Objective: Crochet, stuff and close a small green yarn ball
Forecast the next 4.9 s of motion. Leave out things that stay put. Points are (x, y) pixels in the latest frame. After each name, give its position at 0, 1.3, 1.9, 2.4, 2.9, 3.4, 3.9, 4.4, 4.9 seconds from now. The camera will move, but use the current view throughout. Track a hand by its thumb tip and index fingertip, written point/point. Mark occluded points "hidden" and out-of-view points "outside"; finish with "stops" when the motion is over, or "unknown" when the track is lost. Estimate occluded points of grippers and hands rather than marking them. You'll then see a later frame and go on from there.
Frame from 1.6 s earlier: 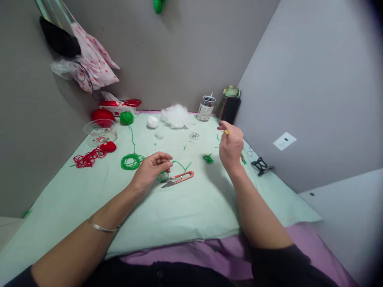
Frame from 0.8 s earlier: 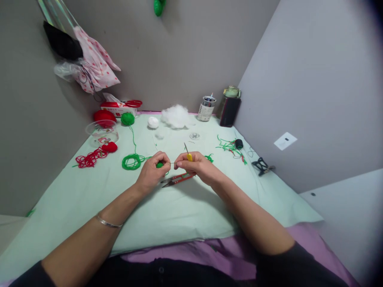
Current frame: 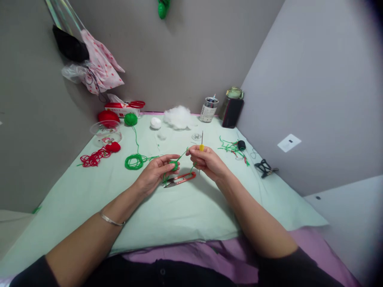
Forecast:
yellow-handled crochet hook: (202, 147) (215, 140) (233, 137) (212, 142) (190, 138) (202, 141) (191, 144) (189, 140) (206, 130)
small green crocheted ball: (174, 165) (192, 152) (206, 142) (211, 136) (216, 128) stops
green working yarn with starting stitches: (152, 158) (165, 183) (167, 177) (163, 155) (176, 137) (173, 137) (174, 138) (177, 142) (189, 136)
left hand: (178, 164)/(180, 157) (174, 159)/(179, 160) (169, 153)/(172, 156) (172, 136)/(174, 142) (173, 120)/(175, 116) (171, 123)/(172, 119) (172, 125)/(175, 122) (175, 128)/(177, 125) (189, 140)/(194, 142)
right hand: (189, 149)/(188, 155) (202, 140)/(196, 143) (228, 137)/(223, 138) (207, 142)/(206, 136) (176, 136)/(179, 144) (199, 143)/(197, 142) (181, 143)/(179, 149) (178, 139)/(176, 145) (195, 129)/(193, 132)

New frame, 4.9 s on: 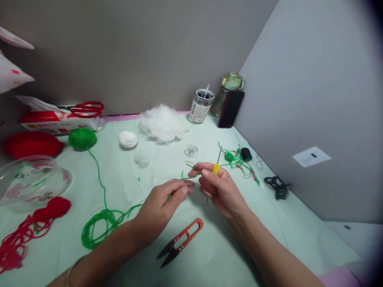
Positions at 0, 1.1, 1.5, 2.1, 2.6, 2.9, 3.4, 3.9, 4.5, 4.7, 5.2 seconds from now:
yellow-handled crochet hook: (216, 169) (204, 177) (206, 176) (210, 180) (236, 187) (215, 215) (231, 183) (218, 175) (231, 175) (225, 193) (236, 199)
green working yarn with starting stitches: (187, 178) (184, 176) (186, 178) (185, 183) (179, 179) (182, 181) (186, 185) (191, 188) (200, 188) (189, 214) (193, 197)
left hand: (188, 186)/(197, 186) (186, 186)/(187, 180) (182, 184)/(184, 184) (188, 187)/(184, 191) (179, 176)/(176, 184) (182, 179)/(179, 186) (188, 184)/(187, 190) (190, 187)/(191, 195) (162, 161)/(183, 172) (138, 156)/(174, 184) (192, 195)/(199, 179)
right hand: (198, 170)/(192, 168) (184, 181)/(186, 185) (187, 180)/(190, 180) (186, 181)/(189, 182) (229, 177)/(208, 185) (195, 194)/(185, 192) (206, 181)/(201, 183) (201, 175)/(195, 180) (214, 174)/(205, 177) (205, 196)/(193, 197) (210, 193)/(203, 193)

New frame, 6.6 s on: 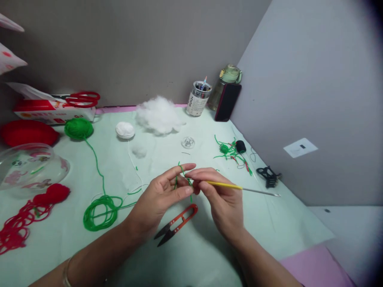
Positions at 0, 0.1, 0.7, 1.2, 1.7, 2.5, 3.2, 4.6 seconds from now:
yellow-handled crochet hook: (224, 185) (226, 181) (236, 175) (226, 172) (201, 217) (226, 187) (225, 192) (219, 209)
left hand: (197, 186)/(196, 165) (196, 183)/(196, 167) (188, 177)/(193, 170) (193, 183)/(195, 167) (191, 177)/(189, 163) (197, 180)/(187, 159) (194, 180)/(188, 162) (196, 180)/(195, 168)
right hand: (200, 181)/(193, 179) (203, 176)/(195, 175) (215, 172)/(208, 170) (207, 171)/(198, 172) (190, 193)/(178, 190) (200, 181)/(192, 178) (199, 184)/(191, 178) (195, 189)/(186, 181)

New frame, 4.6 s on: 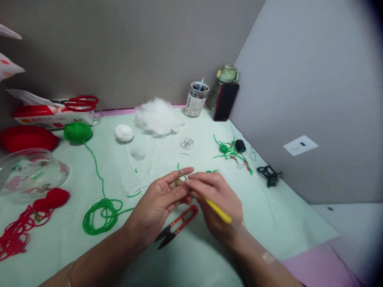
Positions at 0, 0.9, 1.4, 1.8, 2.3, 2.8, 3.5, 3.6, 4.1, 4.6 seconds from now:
yellow-handled crochet hook: (218, 210) (234, 182) (233, 175) (211, 214) (228, 177) (229, 172) (228, 181) (227, 183) (228, 193) (223, 182)
left hand: (195, 181)/(193, 169) (188, 177)/(190, 166) (191, 178)/(191, 166) (193, 180)/(190, 167) (191, 180)/(190, 168) (188, 178)/(189, 168) (193, 184)/(195, 170) (196, 186)/(198, 176) (189, 179)/(191, 169) (193, 184)/(192, 169)
right hand: (194, 191)/(184, 182) (213, 179)/(201, 177) (216, 176)/(204, 177) (190, 192)/(180, 185) (207, 177)/(198, 177) (212, 174)/(201, 177) (207, 177)/(197, 176) (203, 179)/(193, 176) (201, 184)/(192, 179) (200, 178)/(192, 177)

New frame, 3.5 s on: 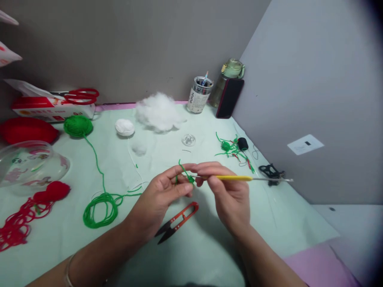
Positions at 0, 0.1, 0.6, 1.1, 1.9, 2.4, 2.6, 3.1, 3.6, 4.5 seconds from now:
yellow-handled crochet hook: (233, 178) (231, 180) (232, 190) (227, 179) (227, 213) (241, 176) (232, 179) (253, 168) (237, 172) (237, 194)
green working yarn with starting stitches: (191, 179) (192, 179) (189, 176) (191, 179) (187, 177) (189, 176) (192, 179) (181, 171) (187, 175) (188, 177)
left hand: (196, 180)/(197, 167) (199, 182)/(201, 173) (191, 175)/(193, 165) (196, 180)/(194, 165) (189, 173)/(186, 161) (192, 174)/(193, 162) (196, 179)/(199, 170) (184, 171)/(186, 162) (187, 173)/(188, 170) (191, 175)/(190, 175)
right hand: (210, 174)/(200, 172) (206, 175)/(196, 172) (204, 180)/(195, 175) (203, 174)/(194, 173) (199, 191)/(186, 182) (219, 174)/(208, 173) (206, 174)/(197, 171) (232, 163)/(223, 162) (216, 169)/(208, 168) (206, 184)/(198, 178)

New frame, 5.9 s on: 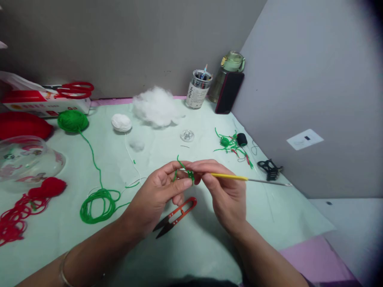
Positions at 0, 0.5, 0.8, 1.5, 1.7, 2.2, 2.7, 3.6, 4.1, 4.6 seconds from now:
yellow-handled crochet hook: (229, 176) (234, 188) (235, 161) (200, 210) (242, 181) (216, 199) (237, 164) (220, 173) (216, 173) (220, 166)
green working yarn with starting stitches: (191, 176) (189, 174) (186, 173) (187, 172) (190, 173) (184, 171) (185, 174) (191, 172) (190, 173) (198, 165)
left hand: (196, 176)/(197, 167) (191, 170)/(196, 162) (189, 171)/(193, 163) (192, 172)/(191, 158) (191, 173)/(194, 164) (192, 172)/(191, 160) (186, 171)/(189, 165) (192, 174)/(191, 162) (194, 177)/(192, 162) (197, 181)/(195, 163)
right hand: (204, 171)/(193, 170) (205, 178)/(196, 169) (219, 161)/(210, 163) (192, 186)/(177, 183) (212, 175)/(200, 168) (194, 182)/(183, 177) (220, 161)/(210, 162) (192, 173)/(194, 170) (191, 172)/(195, 169) (199, 164)/(203, 161)

